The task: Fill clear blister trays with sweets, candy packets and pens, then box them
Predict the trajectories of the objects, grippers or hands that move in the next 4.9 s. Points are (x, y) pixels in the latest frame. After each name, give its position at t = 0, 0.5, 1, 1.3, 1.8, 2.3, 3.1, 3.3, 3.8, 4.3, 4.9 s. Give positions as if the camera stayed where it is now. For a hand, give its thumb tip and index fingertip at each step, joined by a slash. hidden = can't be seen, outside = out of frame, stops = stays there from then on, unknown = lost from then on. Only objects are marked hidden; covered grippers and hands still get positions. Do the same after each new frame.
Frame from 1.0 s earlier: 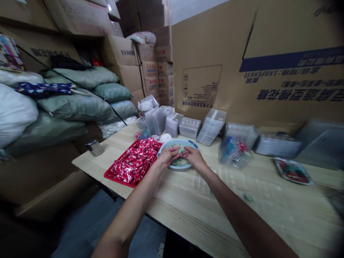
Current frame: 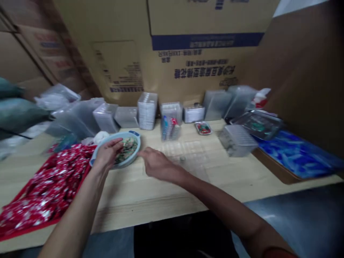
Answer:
small green sweet packet: (178, 151) (213, 151) (216, 155) (214, 155) (207, 159) (199, 164) stops
left hand: (126, 143)/(124, 139) (205, 154)/(208, 151) (204, 157)/(209, 158) (203, 156)/(206, 157) (201, 157)/(203, 157) (113, 167)/(115, 163) (114, 167)/(114, 167) (114, 160)/(113, 160) (119, 149)/(115, 149) stops
right hand: (146, 163)/(137, 159) (214, 172)/(205, 162) (218, 168)/(206, 158) (218, 169)/(206, 158) (214, 169)/(206, 163) unknown

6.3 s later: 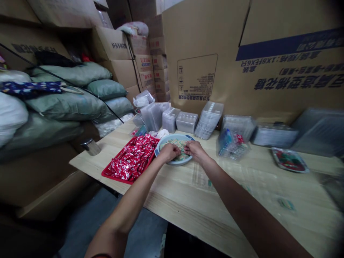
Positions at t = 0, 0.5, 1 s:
small green sweet packet: hidden (182, 150) (188, 143)
left hand: (181, 153)/(180, 153) (183, 150)/(180, 150) (191, 144)/(187, 140)

